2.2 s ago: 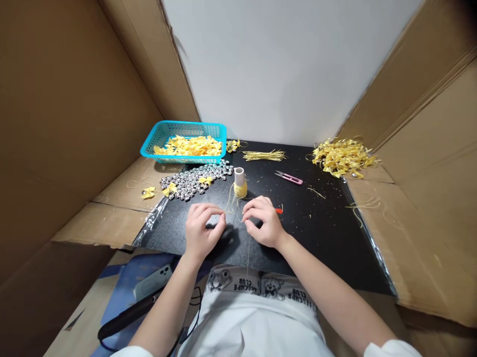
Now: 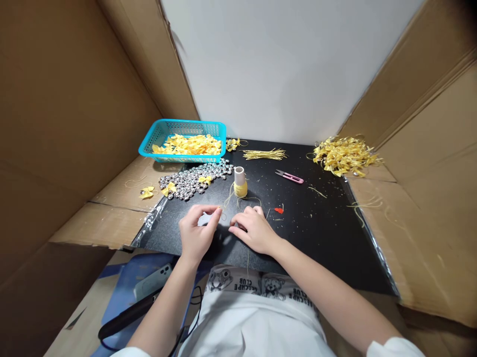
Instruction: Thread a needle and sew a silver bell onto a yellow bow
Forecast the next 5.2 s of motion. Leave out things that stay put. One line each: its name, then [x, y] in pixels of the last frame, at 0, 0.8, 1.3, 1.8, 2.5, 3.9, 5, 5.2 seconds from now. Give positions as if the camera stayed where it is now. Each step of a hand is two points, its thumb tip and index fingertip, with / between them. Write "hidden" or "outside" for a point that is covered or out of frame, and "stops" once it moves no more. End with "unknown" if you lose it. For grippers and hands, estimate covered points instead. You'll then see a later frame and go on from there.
long yellow thread strand: [227, 211] [229, 208] [234, 210] [237, 203] [245, 217] [244, 211] [232, 216] [232, 214]
sewing needle: hidden hidden hidden [262, 212] [248, 234] hidden hidden hidden
left hand: [218, 210]/[219, 211] [213, 203]/[213, 206] [218, 208]/[219, 212] [214, 203]/[215, 205] [243, 214]/[243, 214] [228, 204]/[227, 203] [229, 227]/[233, 228] [226, 224]/[228, 225]
right hand: [229, 229]/[231, 229] [249, 214]/[255, 225] [262, 208]/[266, 225] [276, 203]/[276, 219] [261, 219]/[267, 236] [269, 215]/[278, 226] [233, 211]/[229, 217] [233, 203]/[231, 210]

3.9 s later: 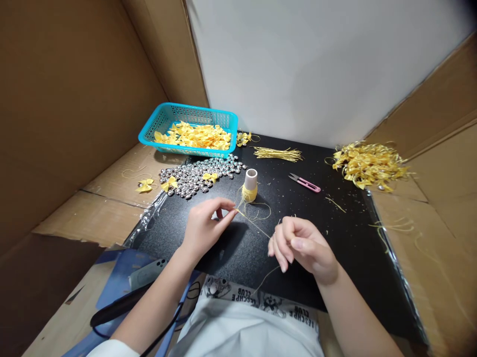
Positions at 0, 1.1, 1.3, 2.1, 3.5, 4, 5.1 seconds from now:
long yellow thread strand: [254, 224] [239, 227] [239, 224] [248, 215] [246, 203] [247, 198] [250, 189]
left hand: [234, 210]/[234, 209] [234, 239]/[239, 242] [231, 235]/[234, 238] [238, 221]/[236, 213] [228, 197]/[227, 207] [228, 188]/[223, 194] [229, 186]/[222, 194]
right hand: [289, 240]/[297, 251] [240, 221]/[235, 226] [241, 211]/[238, 218] [254, 202]/[253, 207] [269, 192]/[273, 199] [270, 191]/[276, 197] [272, 186]/[278, 192]

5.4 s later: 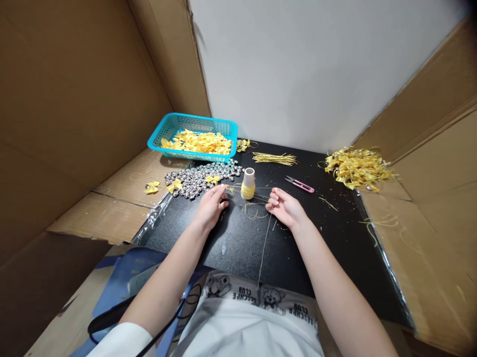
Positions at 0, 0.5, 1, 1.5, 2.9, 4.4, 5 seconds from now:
long yellow thread strand: [250, 188] [250, 189] [255, 192] [249, 193] [252, 204] [258, 211] [237, 205]
left hand: [230, 185]/[227, 187] [228, 182]/[226, 190] [228, 183]/[226, 190] [226, 185]/[225, 189] [226, 176]/[221, 187] [246, 216]/[247, 216] [227, 223]/[228, 229]
right hand: [270, 187]/[275, 192] [270, 186]/[274, 192] [274, 187]/[279, 190] [268, 193]/[267, 196] [261, 194]/[266, 198] [284, 230]/[287, 232] [281, 234]/[281, 235]

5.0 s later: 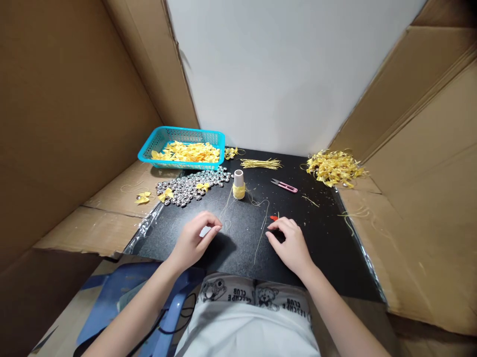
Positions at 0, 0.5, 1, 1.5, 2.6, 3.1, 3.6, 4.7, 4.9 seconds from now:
long yellow thread strand: [226, 208] [238, 232] [248, 231] [253, 244] [220, 244] [205, 236] [197, 233] [238, 155] [239, 166]
left hand: [217, 225]/[218, 231] [242, 281]/[243, 287] outside outside/[233, 352] unknown
right hand: [269, 232]/[269, 233] [241, 241]/[233, 246] [246, 240]/[244, 247] [253, 255]/[248, 265] [241, 216]/[242, 221] [238, 207]/[236, 210] [245, 206]/[245, 208] [256, 190]/[261, 175] [241, 164]/[245, 165]

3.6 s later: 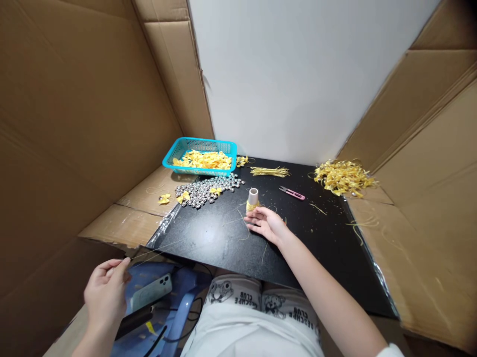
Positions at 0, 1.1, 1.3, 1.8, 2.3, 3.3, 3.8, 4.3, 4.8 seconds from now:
spool of yellow thread: [253, 201] [253, 201] [253, 201] [253, 201] [253, 201] [253, 201] [264, 195] stops
long yellow thread strand: [209, 233] [253, 162] [252, 171] [257, 166] [261, 181] [274, 167] [276, 167] [277, 166] [278, 171]
left hand: [130, 265]/[124, 264] [258, 27]/[210, 67] [278, 70]/[244, 78] [278, 34]/[242, 32] outside/[251, 10] [239, 119]/[237, 99] [266, 203]/[263, 196] stops
right hand: [254, 209]/[254, 211] [265, 193]/[270, 180] [254, 170]/[256, 171] [248, 182]/[250, 183] [253, 158]/[255, 160] [271, 122]/[277, 141] [278, 124]/[281, 137] [292, 119]/[296, 131] [285, 134]/[288, 147]

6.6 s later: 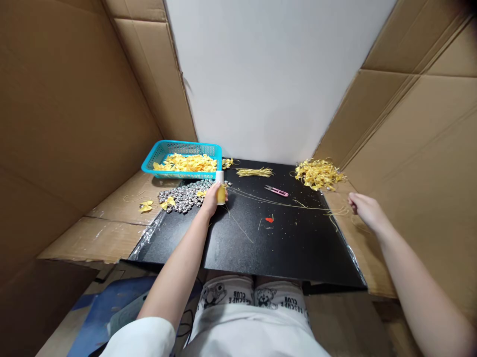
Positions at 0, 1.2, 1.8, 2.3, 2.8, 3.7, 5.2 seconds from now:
pink thread snips: [277, 191] [277, 191] [277, 191] [277, 191] [277, 191] [277, 191] [241, 215]
long yellow thread strand: [287, 205] [287, 203] [284, 208] [282, 217] [269, 203] [283, 215] [282, 210]
right hand: [345, 191]/[352, 204] [344, 211]/[362, 224] [341, 225]/[350, 235] [342, 224]/[349, 233] [252, 193]/[252, 191] [338, 231]/[341, 233] [244, 209]/[235, 217]

